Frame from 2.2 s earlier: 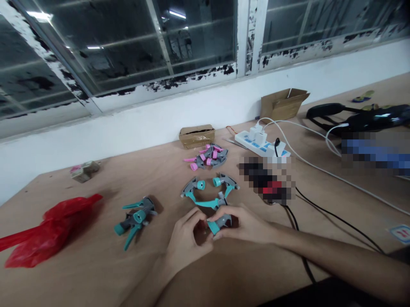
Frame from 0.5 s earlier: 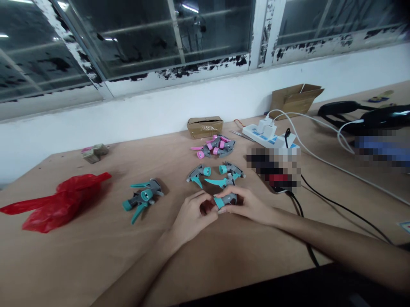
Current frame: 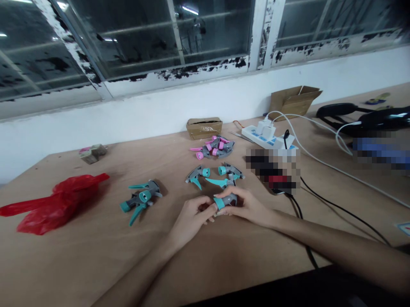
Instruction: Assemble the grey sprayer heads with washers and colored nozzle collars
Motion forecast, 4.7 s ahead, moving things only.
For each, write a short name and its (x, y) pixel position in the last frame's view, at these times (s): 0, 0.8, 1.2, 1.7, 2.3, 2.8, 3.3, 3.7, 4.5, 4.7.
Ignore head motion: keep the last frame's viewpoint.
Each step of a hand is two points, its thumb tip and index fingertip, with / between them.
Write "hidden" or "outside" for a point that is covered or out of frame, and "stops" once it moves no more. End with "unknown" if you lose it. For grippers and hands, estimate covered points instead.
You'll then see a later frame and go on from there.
grey sprayer head with teal collar: (227, 201) (228, 196) (229, 189) (226, 197) (226, 197) (226, 201) stops
small white washer: hidden (211, 198) (210, 199) (214, 203) (214, 197) (220, 204) (220, 204) hidden hidden hidden
left hand: (216, 207)/(216, 216) (209, 203)/(211, 208) (207, 197)/(208, 207) (214, 200)/(216, 206) (214, 202)/(212, 197) (216, 206)/(218, 203) (215, 206)/(218, 207) (218, 206)/(220, 205) (217, 207)/(222, 204) (218, 210)/(221, 204)
right hand: (221, 214)/(216, 201) (221, 207)/(217, 195) (223, 201)/(218, 181) (221, 207)/(216, 196) (221, 211)/(215, 197) (225, 206)/(216, 199) (225, 206)/(217, 199) (225, 208)/(218, 201) (226, 200)/(218, 196) (227, 205)/(218, 199)

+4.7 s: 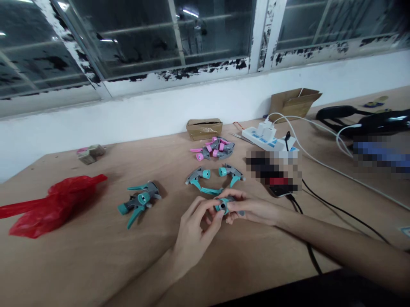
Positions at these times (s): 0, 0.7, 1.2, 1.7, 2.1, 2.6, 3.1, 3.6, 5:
grey sprayer head with teal collar: (226, 205) (222, 204) (184, 177) (166, 178) (152, 179) stops
grey sprayer head with teal collar: (197, 176) (197, 176) (197, 176) (197, 176) (199, 175) (212, 187) (227, 200) (227, 206) (238, 222)
small white washer: hidden hidden hidden hidden hidden (208, 189) (223, 199) hidden (232, 219)
left hand: (219, 213)/(222, 207) (222, 216)/(220, 202) (185, 184)/(177, 177) (163, 183)/(162, 179) (205, 194)/(201, 181) (199, 194)/(208, 187) (212, 210)/(216, 200) (216, 218)/(228, 209) (218, 222)/(234, 219)
right hand: (228, 208)/(219, 202) (226, 206)/(213, 186) (232, 178)/(228, 182) (222, 204)/(223, 207) (221, 203)/(222, 205) (221, 205)/(220, 185) (224, 206)/(220, 195) (224, 214)/(219, 203) (228, 227)/(227, 227)

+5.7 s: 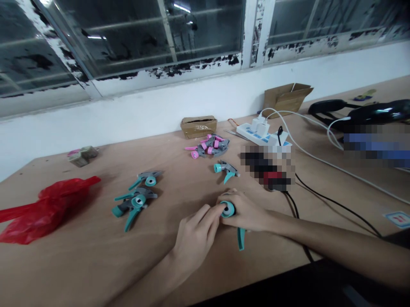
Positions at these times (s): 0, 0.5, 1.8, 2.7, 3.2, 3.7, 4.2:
small white washer: (226, 209) (224, 211) hidden hidden (222, 213) (212, 201) (208, 197)
left hand: (216, 216)/(226, 209) (217, 213)/(225, 211) (219, 217)/(221, 220) (216, 218)/(221, 218) (214, 216)/(221, 215) (209, 206)/(209, 201) (209, 202)/(212, 194)
right hand: (221, 219)/(223, 217) (216, 221)/(219, 218) (219, 225)/(218, 221) (213, 225)/(218, 220) (214, 215)/(226, 211) (215, 217)/(222, 209) (212, 218)/(226, 208)

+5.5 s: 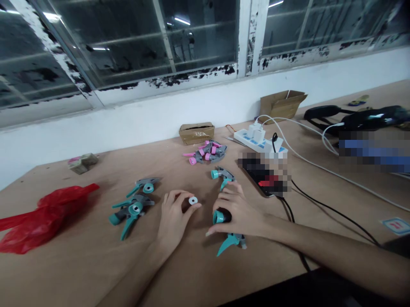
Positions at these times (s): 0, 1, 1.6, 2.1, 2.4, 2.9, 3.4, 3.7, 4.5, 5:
grey sprayer head with teal collar: (229, 227) (221, 232) stops
grey sprayer head with teal collar: (224, 174) (214, 190) (212, 193) (210, 199) (210, 200) (208, 203) (208, 203) (209, 203) (209, 203) (220, 185)
small white washer: (193, 200) (185, 203) (184, 200) (183, 201) (182, 202) hidden hidden hidden hidden (188, 201)
small white washer: hidden (208, 190) (206, 192) (205, 196) (203, 198) (201, 203) (202, 203) (202, 203) (197, 198) (193, 196)
left hand: (196, 204)/(194, 199) (198, 204)/(201, 197) (200, 203)/(205, 191) (198, 204)/(203, 197) (196, 204)/(203, 198) (192, 202)/(199, 201) (196, 203)/(202, 201) (200, 205)/(201, 202) (199, 203)/(199, 207) (189, 195)/(189, 199)
right hand: (208, 235)/(217, 217) (207, 199)/(204, 188) (205, 201)/(200, 188) (203, 208)/(198, 194) (202, 209)/(198, 194) (201, 213)/(199, 199) (202, 213)/(198, 200) (203, 210)/(198, 197) (202, 217)/(200, 202) (212, 195)/(212, 184)

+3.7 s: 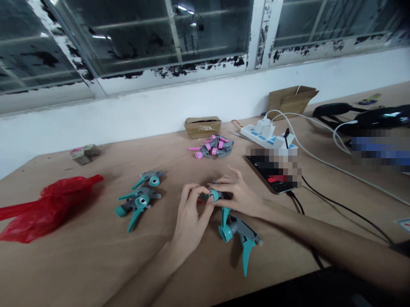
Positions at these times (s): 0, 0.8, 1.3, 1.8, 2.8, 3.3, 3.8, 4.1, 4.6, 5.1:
grey sprayer head with teal collar: (240, 229) (240, 229) (240, 229) (240, 229) (241, 233) (223, 203) stops
grey sprayer head with teal collar: (220, 196) (220, 197) (229, 179) (236, 175) (238, 172) stops
small white washer: hidden hidden (197, 194) (194, 187) hidden hidden (183, 189) stops
small white washer: (211, 196) (206, 192) (202, 189) (195, 194) (193, 196) (213, 199) (215, 202) (214, 203) hidden hidden
left hand: (210, 199)/(211, 196) (208, 196)/(208, 201) (198, 188)/(198, 192) (191, 186)/(193, 186) (199, 198)/(195, 198) (209, 198)/(208, 197) (212, 204)/(212, 204) (212, 204)/(212, 203) (212, 205)/(214, 205) (212, 204)/(217, 202)
right hand: (212, 203)/(206, 191) (211, 211)/(208, 195) (220, 189)/(219, 178) (228, 182)/(226, 171) (238, 259)/(221, 237) (217, 212)/(212, 198) (216, 214)/(212, 199) (216, 213)/(212, 200) (216, 212)/(211, 200) (217, 211)/(214, 198)

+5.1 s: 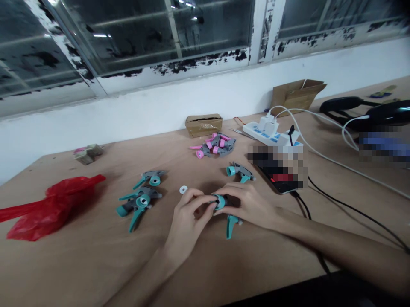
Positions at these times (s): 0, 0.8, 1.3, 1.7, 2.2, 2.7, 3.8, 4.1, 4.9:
grey sprayer head with teal collar: (224, 205) (224, 204) (224, 209) (223, 211) (221, 202) (218, 208) (165, 177) (176, 186) (172, 189)
grey sprayer head with teal collar: (240, 171) (240, 171) (240, 171) (240, 171) (240, 171) (240, 171) (240, 171) (237, 176) (229, 185)
small white washer: hidden hidden hidden hidden (219, 198) (215, 206) hidden hidden hidden
left hand: (213, 205)/(218, 202) (212, 205)/(219, 203) (221, 222)/(225, 213) (221, 220)/(223, 211) (214, 208)/(210, 195) (213, 207)/(214, 208) (152, 173)/(155, 173) (181, 183)/(181, 179) (184, 191)/(180, 189)
right hand: (218, 212)/(214, 199) (215, 213)/(213, 199) (221, 223)/(211, 206) (218, 221)/(209, 205) (218, 207)/(216, 196) (218, 210)/(210, 202) (217, 202)/(214, 185) (227, 183)/(226, 175) (222, 191)/(221, 181)

